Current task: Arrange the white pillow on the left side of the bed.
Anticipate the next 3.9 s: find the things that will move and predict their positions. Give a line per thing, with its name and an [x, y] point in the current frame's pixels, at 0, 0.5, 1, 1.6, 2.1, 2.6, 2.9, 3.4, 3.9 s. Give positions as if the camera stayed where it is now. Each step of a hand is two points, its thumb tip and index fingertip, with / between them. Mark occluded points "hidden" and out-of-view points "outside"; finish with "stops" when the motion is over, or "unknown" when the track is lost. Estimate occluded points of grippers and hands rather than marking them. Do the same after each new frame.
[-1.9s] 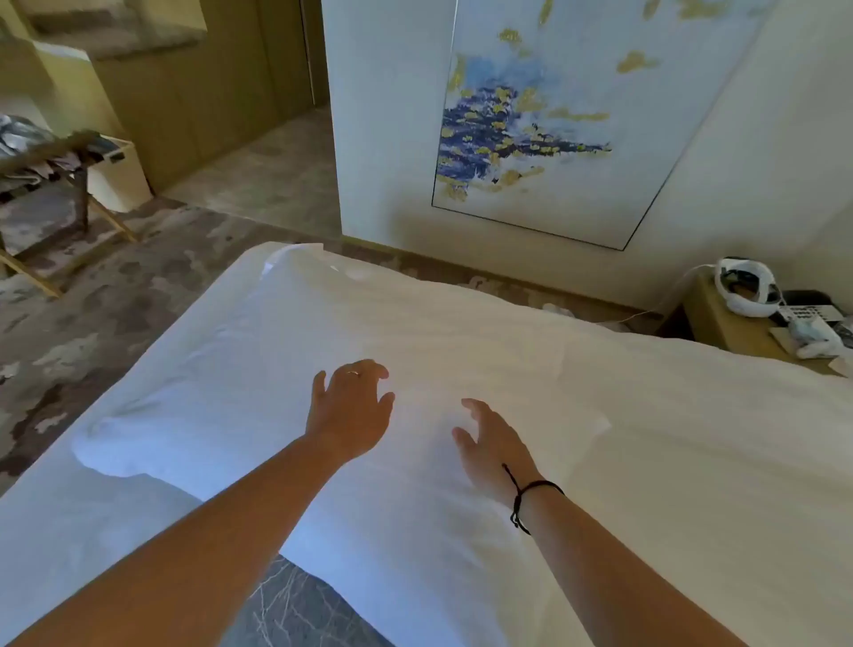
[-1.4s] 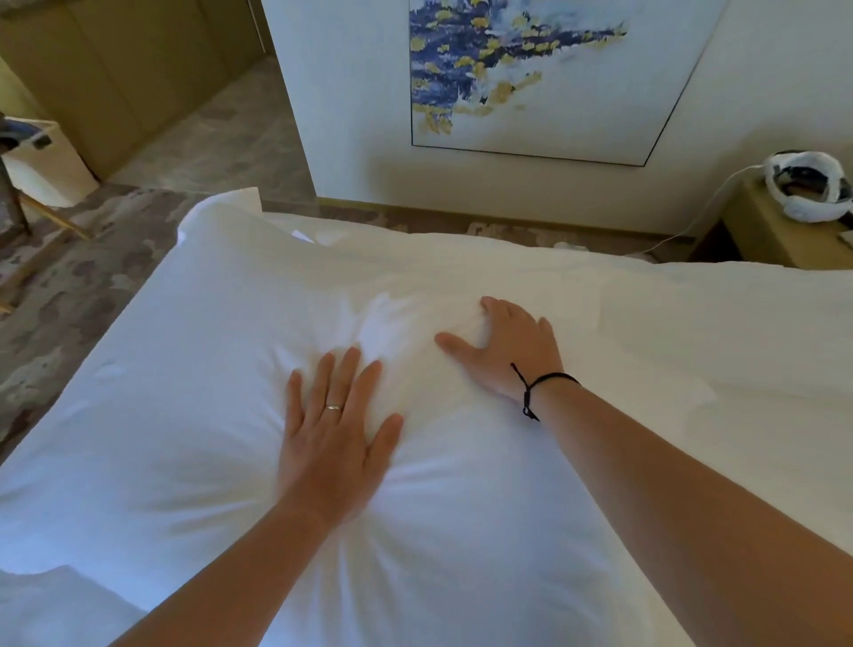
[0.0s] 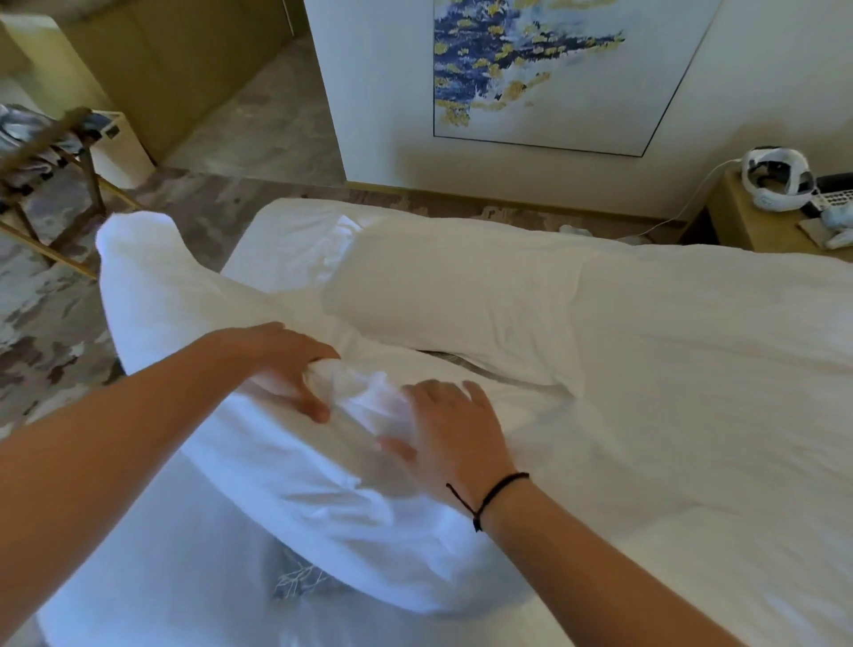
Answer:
large white pillow: [340, 447] [320, 468] [377, 513] outside outside outside outside outside outside
left hand: [332, 418]/[346, 363] [285, 426]/[288, 402] [325, 445]/[320, 445] outside outside outside outside outside outside
right hand: [379, 440]/[404, 397] [357, 524]/[403, 439] [519, 523]/[533, 546] outside outside outside outside outside outside

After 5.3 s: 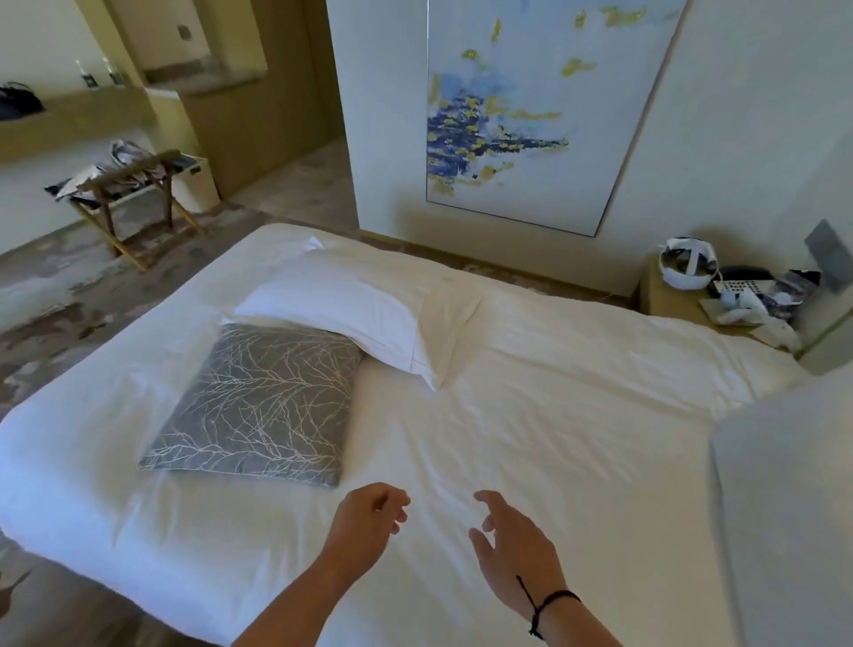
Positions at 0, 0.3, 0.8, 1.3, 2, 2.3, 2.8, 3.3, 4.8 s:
smaller white pillow: [367, 304] [367, 304] [367, 304] [367, 304] [367, 304] [354, 304] [366, 321] [437, 440] [467, 456]
left hand: [398, 498]/[408, 512] [288, 457]/[285, 478] [289, 438]/[285, 454] [308, 422]/[311, 415] [338, 390]/[331, 366] [344, 388]/[337, 365] [340, 376]/[343, 341] [425, 464]/[452, 435] [430, 454]/[464, 426]
right hand: [471, 523]/[472, 490] [360, 494]/[365, 479] [364, 442]/[368, 430] [375, 450]/[377, 441] [410, 372]/[401, 336] [418, 358]/[407, 339] [383, 355]/[374, 353] [463, 491]/[465, 498] [416, 503]/[481, 483]

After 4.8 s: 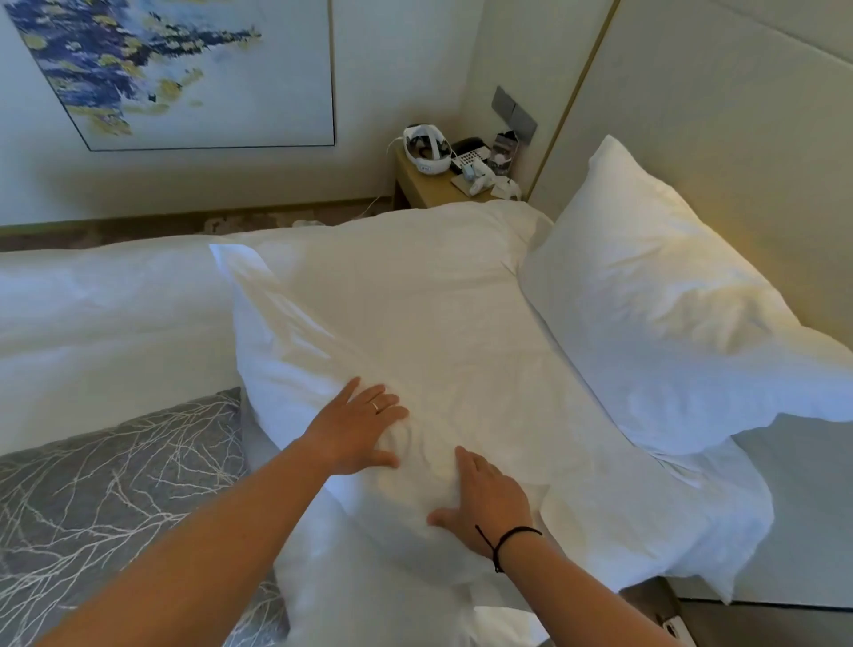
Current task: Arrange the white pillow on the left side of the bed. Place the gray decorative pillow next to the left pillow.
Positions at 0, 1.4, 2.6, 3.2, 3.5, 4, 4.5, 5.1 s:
smaller white pillow: [373, 420] [595, 326] [589, 313] stops
gray branch-patterned pillow: [120, 520] [120, 520] [120, 520] [120, 520] [118, 562] [176, 563] [404, 427] [563, 341]
left hand: [400, 458]/[404, 405] [635, 351]/[626, 315] [453, 476]/[440, 459] outside outside outside/[160, 605] [511, 526]/[400, 448] [682, 415]/[630, 364]
right hand: [426, 513]/[459, 445] [682, 364]/[685, 380] [533, 484]/[524, 459] [266, 621]/[279, 584] [234, 603]/[258, 603] [280, 548]/[300, 550] [504, 436]/[539, 452] [698, 383]/[692, 365]

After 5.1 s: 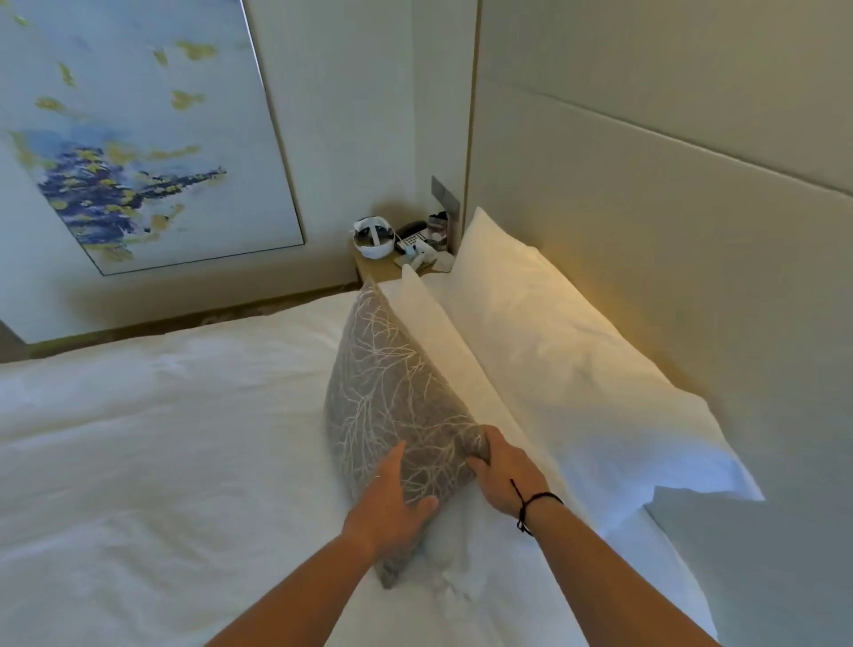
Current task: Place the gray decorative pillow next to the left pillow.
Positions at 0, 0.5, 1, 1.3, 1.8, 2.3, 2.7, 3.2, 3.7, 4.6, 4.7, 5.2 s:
large white pillow: [580, 367] [580, 367] [580, 367] [580, 367] [574, 339] [582, 346] [574, 349] [551, 366] [541, 358] [535, 362] [534, 367] [539, 346]
gray branch-patterned pillow: [393, 414] [390, 411] [393, 389] stops
left hand: [438, 494]/[400, 437] [463, 442]/[435, 402] [528, 404]/[521, 376] [566, 404]/[565, 388] [641, 387]/[629, 369] [620, 389]/[617, 375] [587, 341]/[587, 335] [544, 297]/[552, 281] [534, 268]/[548, 264] [525, 270]/[534, 269] [514, 276]/[528, 275] [545, 247]/[540, 250]
right hand: [469, 454]/[477, 435] [458, 452]/[462, 449] [605, 458]/[604, 455] [703, 423]/[717, 415] [725, 454]/[738, 462] [740, 473]/[775, 485] [684, 391]/[688, 388] [597, 318]/[602, 322] [600, 300]/[599, 295] [583, 343]/[607, 356] [585, 346]/[602, 358] [625, 317]/[635, 331]

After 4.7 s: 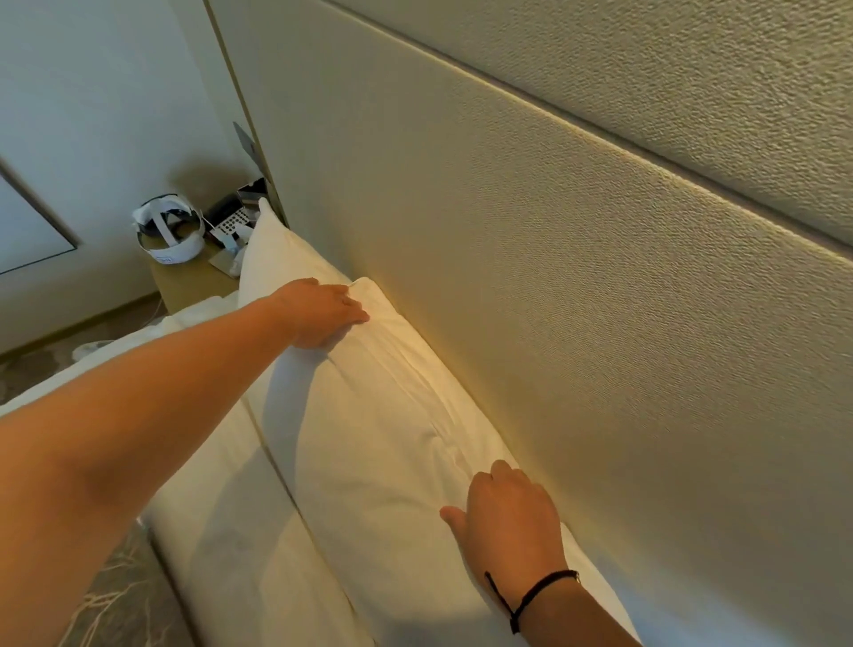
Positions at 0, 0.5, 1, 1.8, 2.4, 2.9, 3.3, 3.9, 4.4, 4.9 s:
large white pillow: [393, 454] [391, 434] [413, 478] [458, 512] [435, 486] [400, 472] [391, 448] [371, 409] [380, 412] [423, 452]
left hand: [329, 334]/[355, 319] [364, 283]/[360, 286] [467, 400]/[458, 408] [521, 399]/[513, 397] [514, 401]/[513, 405] [473, 382]/[477, 373] [388, 302]/[381, 301] [333, 226]/[331, 228] [356, 262]/[326, 226] [270, 366]/[274, 348]
right hand: [440, 494]/[470, 502] [494, 453]/[512, 488] [559, 506]/[567, 562] outside [668, 620]/[656, 616] [489, 423]/[468, 419] [483, 392]/[483, 408] [461, 400]/[454, 392] [417, 428]/[463, 381] [365, 503]/[384, 442]

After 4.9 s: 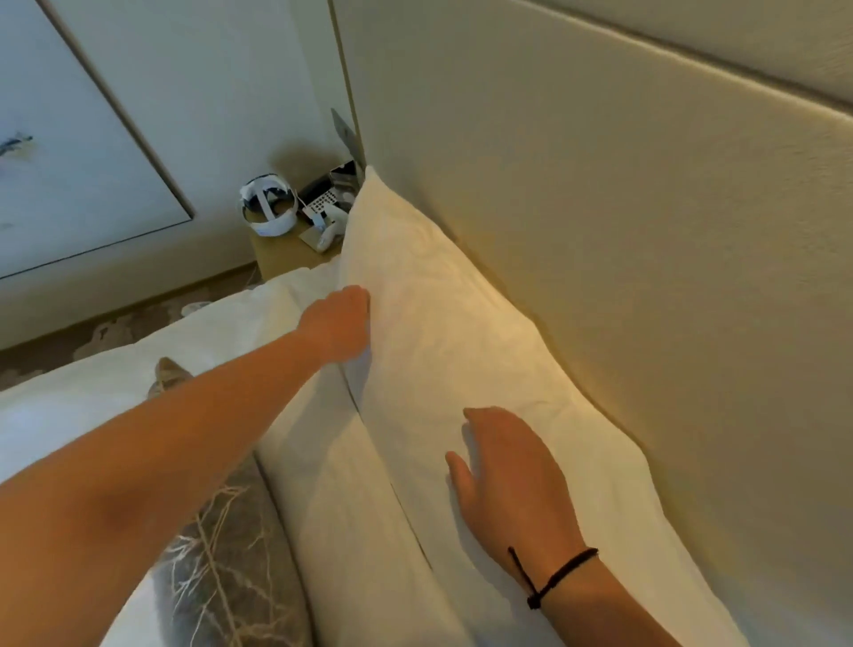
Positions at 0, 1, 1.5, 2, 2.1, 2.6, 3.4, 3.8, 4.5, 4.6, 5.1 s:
smaller white pillow: [340, 487] [298, 543] [311, 589] outside outside [339, 628] [316, 539] [316, 499] [314, 480] [308, 486] [286, 514]
left hand: [358, 327]/[362, 311] [290, 423]/[303, 419] [316, 492]/[354, 460] [381, 513]/[373, 509] [385, 510]/[377, 511] [351, 478]/[350, 476] [353, 438]/[342, 436] [301, 381]/[320, 375] [317, 317]/[315, 301] [312, 320]/[315, 300] [264, 382]/[257, 348]
right hand: [444, 453]/[463, 403] [350, 577]/[366, 595] outside/[393, 599] outside outside outside [370, 471]/[358, 467] [371, 455]/[346, 454] [379, 458]/[363, 456] [373, 456]/[360, 457] [351, 484]/[343, 491]

